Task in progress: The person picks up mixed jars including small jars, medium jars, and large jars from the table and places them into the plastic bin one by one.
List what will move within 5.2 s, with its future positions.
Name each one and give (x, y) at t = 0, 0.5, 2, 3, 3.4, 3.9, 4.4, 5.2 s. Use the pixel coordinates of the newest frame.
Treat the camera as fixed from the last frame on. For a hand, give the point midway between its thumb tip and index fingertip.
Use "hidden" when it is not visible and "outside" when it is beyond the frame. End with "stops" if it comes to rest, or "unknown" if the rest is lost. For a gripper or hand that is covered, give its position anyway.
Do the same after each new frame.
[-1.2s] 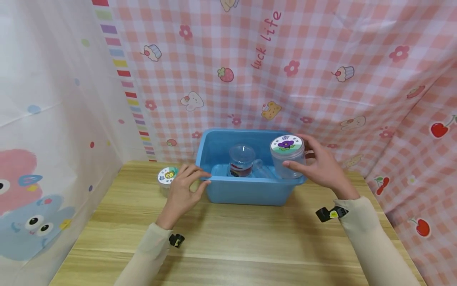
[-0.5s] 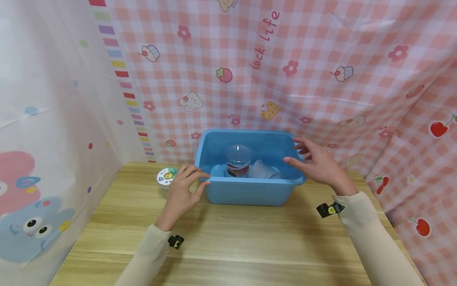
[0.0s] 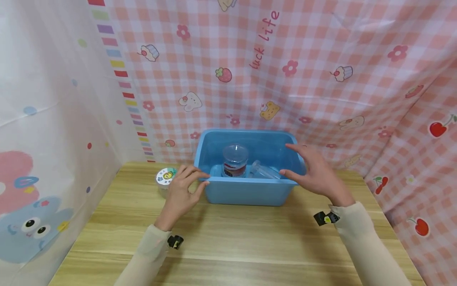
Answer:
left hand: (210, 178) (210, 178) (209, 179) (191, 170) (182, 169) (171, 172) (169, 180) (168, 181)
right hand: (279, 158) (280, 166) (280, 182) stops

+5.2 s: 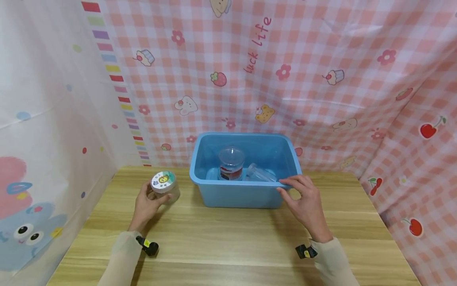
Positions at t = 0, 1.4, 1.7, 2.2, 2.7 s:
clear jar with yellow lion lid: (165, 186) (164, 161) (169, 156) (185, 151) (203, 155)
left hand: (164, 185) (166, 162) (170, 158) (183, 154) (202, 156)

